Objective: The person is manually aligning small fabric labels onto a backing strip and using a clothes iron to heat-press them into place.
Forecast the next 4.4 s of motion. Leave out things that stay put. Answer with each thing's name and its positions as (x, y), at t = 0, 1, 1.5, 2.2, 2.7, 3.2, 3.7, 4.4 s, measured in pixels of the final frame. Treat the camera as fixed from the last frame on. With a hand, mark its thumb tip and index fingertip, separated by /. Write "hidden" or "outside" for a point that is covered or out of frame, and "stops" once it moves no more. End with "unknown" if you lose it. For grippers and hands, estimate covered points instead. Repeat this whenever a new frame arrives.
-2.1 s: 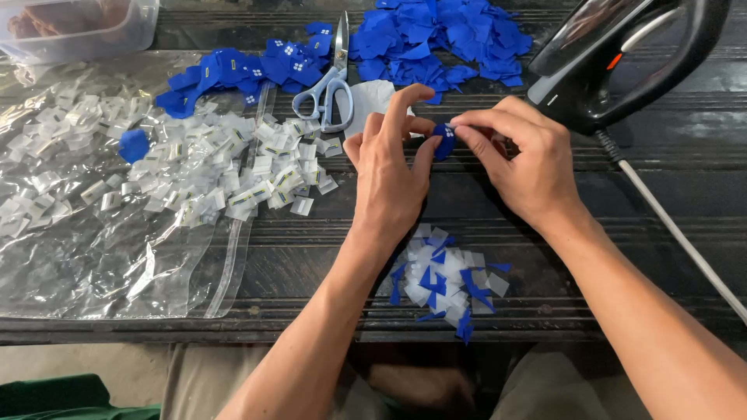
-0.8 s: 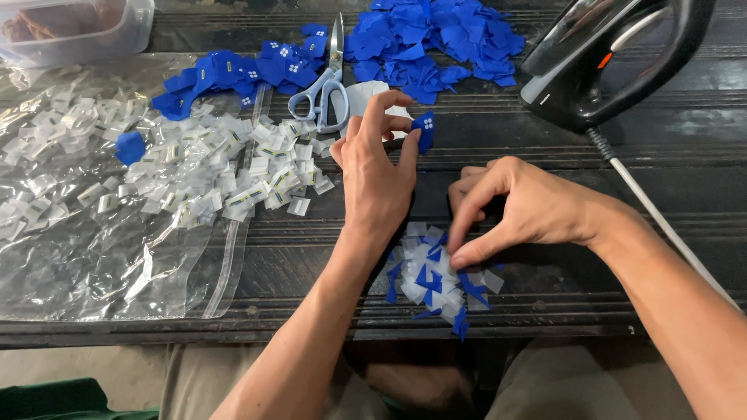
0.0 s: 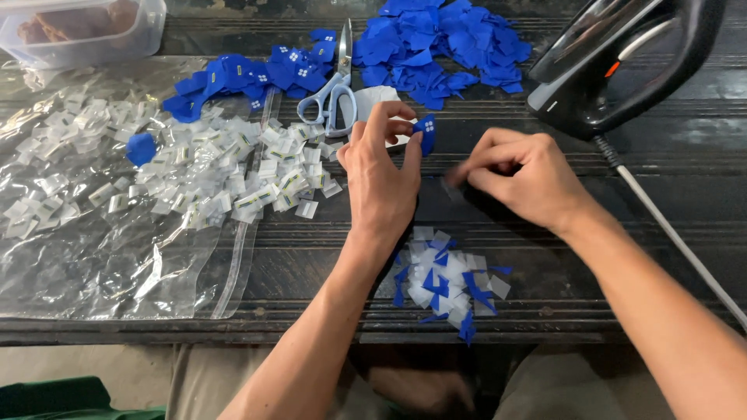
blue fabric piece with white logo: (426, 133) (436, 136) (348, 58) (320, 75) stops
clear label backing film: (452, 188) (520, 306) stops
small blue fabric piece: hidden hidden hidden hidden (430, 114) (435, 122) (445, 116) (441, 125)
left hand: (421, 140)/(413, 120) (430, 137)/(423, 121) (329, 47)/(342, 46) (420, 121)/(424, 112) (425, 147)/(429, 137) (420, 143)/(430, 136) (440, 133)/(440, 93) (443, 130)/(451, 98)
right hand: (464, 176)/(453, 178) (444, 144)/(448, 139) (457, 136)/(444, 144) (451, 134)/(446, 132) (441, 124)/(441, 120) (441, 125)/(444, 126) (451, 111)/(452, 117) (450, 122)/(449, 123)

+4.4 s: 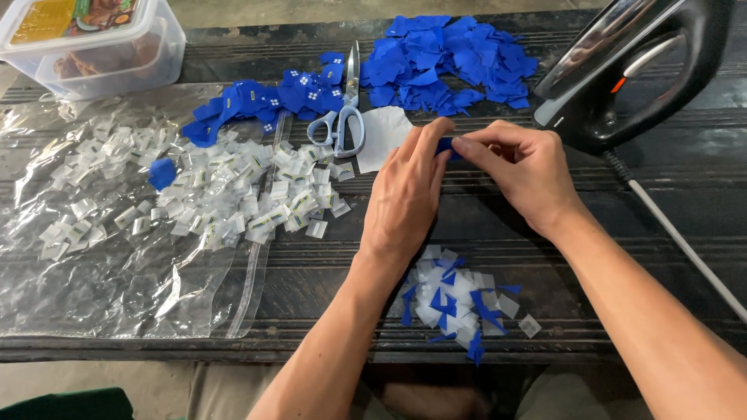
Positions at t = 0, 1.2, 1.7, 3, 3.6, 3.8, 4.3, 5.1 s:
left hand: (448, 152)/(455, 122) (413, 149)/(413, 120) (406, 154)/(415, 128) (321, 168)/(324, 154) (272, 213)/(265, 180) (270, 208)/(267, 180) (253, 208)/(261, 182) (301, 167)/(312, 156)
right hand: (455, 144)/(454, 144) (460, 143)/(461, 140) (448, 160)/(452, 151) (460, 137)/(456, 145) stops

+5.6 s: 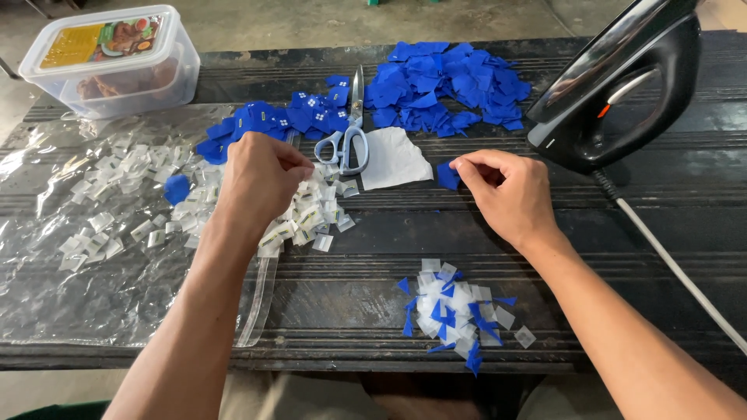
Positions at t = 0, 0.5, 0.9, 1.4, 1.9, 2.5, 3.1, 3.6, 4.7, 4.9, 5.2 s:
clear transfer label with white logo: hidden (328, 150) (458, 154) (462, 159) (458, 157) (459, 160) (453, 163) (452, 166) stops
left hand: (302, 177)/(310, 169) (317, 154)/(321, 146) (446, 157)/(453, 149) (440, 152)/(445, 132) (456, 162)/(457, 141) (452, 162)/(455, 152) (440, 163)/(441, 132) (437, 174)/(432, 147) (448, 185)/(446, 181) stops
right hand: (460, 158)/(455, 166) (460, 157)/(456, 165) (471, 149)/(461, 150) (470, 153)/(468, 144) (462, 159)/(465, 143) (463, 161)/(463, 149) (456, 175)/(454, 150) (457, 171)/(454, 156) (454, 166)/(452, 155) (458, 162)/(455, 150) (455, 169)/(453, 154)

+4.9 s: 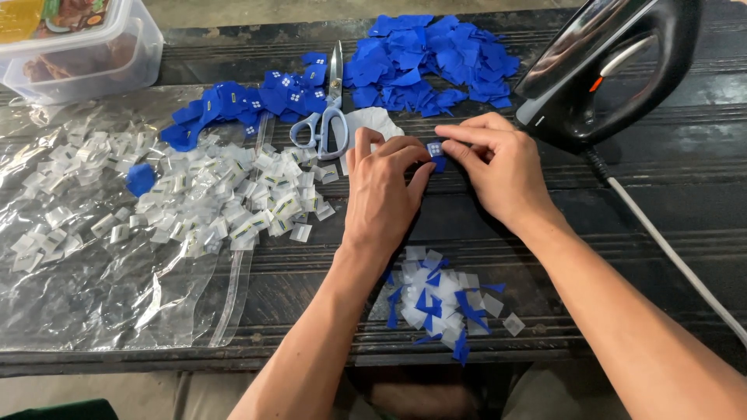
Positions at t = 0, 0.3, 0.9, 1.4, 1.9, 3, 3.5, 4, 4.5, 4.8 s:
white paper sheet: (373, 132) (373, 132) (373, 132) (373, 132) (373, 132) (373, 132) (373, 132) (376, 140) (403, 130) (430, 143)
left hand: (432, 168)/(430, 164) (429, 166)/(428, 163) (427, 168)/(427, 165) (427, 167)/(428, 165) (426, 168)/(428, 166) (428, 167)/(427, 166) (428, 164)/(428, 161) (398, 183)/(391, 154) (414, 147)/(423, 140) (446, 175)/(451, 165)
right hand: (442, 143)/(438, 130) (439, 150)/(436, 134) (441, 146)/(437, 131) (438, 149)/(432, 137) (438, 150)/(431, 136) (444, 144)/(437, 130) (451, 139)/(443, 125) (459, 143)/(450, 128) (471, 115)/(452, 104) (463, 113)/(449, 121)

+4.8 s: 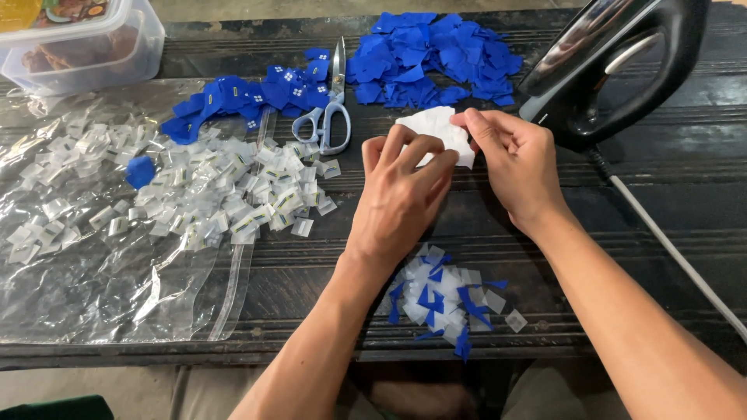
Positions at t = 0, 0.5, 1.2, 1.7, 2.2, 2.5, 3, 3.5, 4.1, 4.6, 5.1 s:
white paper sheet: (435, 138) (446, 153) stops
black clothes iron: (610, 69) (610, 69) (610, 69) (610, 69) (610, 69) (610, 69) (594, 49) (558, 109) (567, 158) stops
left hand: (450, 171)/(456, 160) (444, 164)/(416, 138) (434, 167)/(414, 148) (430, 168)/(417, 148) (432, 166)/(418, 147) (432, 166)/(418, 148) (434, 167)/(417, 146) (433, 169)/(417, 143) (438, 171)/(415, 143) stops
right hand: (468, 108)/(453, 117) (471, 117)/(467, 133) (458, 136)/(466, 147) (462, 133)/(468, 146) (618, 121)/(592, 154) (668, 77)/(682, 90) (641, 14)/(672, 21) (545, 32)/(584, 26) (514, 108)/(557, 106) (517, 114)/(559, 112) (515, 113)/(557, 113)

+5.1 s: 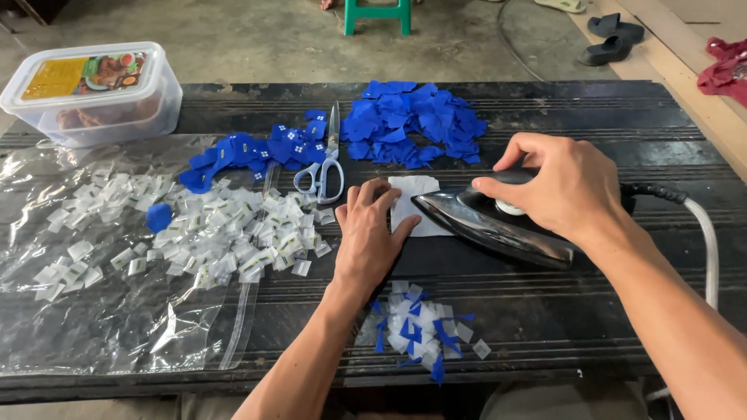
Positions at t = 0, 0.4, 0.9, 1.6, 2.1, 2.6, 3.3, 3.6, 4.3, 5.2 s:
white paper sheet: (419, 207) (419, 207) (419, 207) (419, 207) (419, 207) (418, 196) (411, 187) (411, 183) (367, 184) (357, 182)
black clothes iron: (514, 216) (518, 214) (512, 215) (534, 151) (539, 120) (553, 138) stops
left hand: (418, 220)/(399, 193) (417, 220)/(398, 194) (418, 220)/(399, 193) (420, 217)/(401, 196) (437, 240)/(420, 215) (418, 218)/(415, 218) (402, 199)/(402, 197) (395, 195)/(397, 192) (371, 212)/(363, 191) (382, 206)/(364, 196)
right hand: (474, 180)/(505, 182) (483, 180)/(513, 181) (477, 182)/(503, 182) (543, 106)/(561, 109) (602, 97)/(588, 119) (626, 145)/(606, 156) (430, 227)/(419, 202) (428, 228)/(417, 214) (428, 225)/(417, 211) (429, 222)/(416, 209)

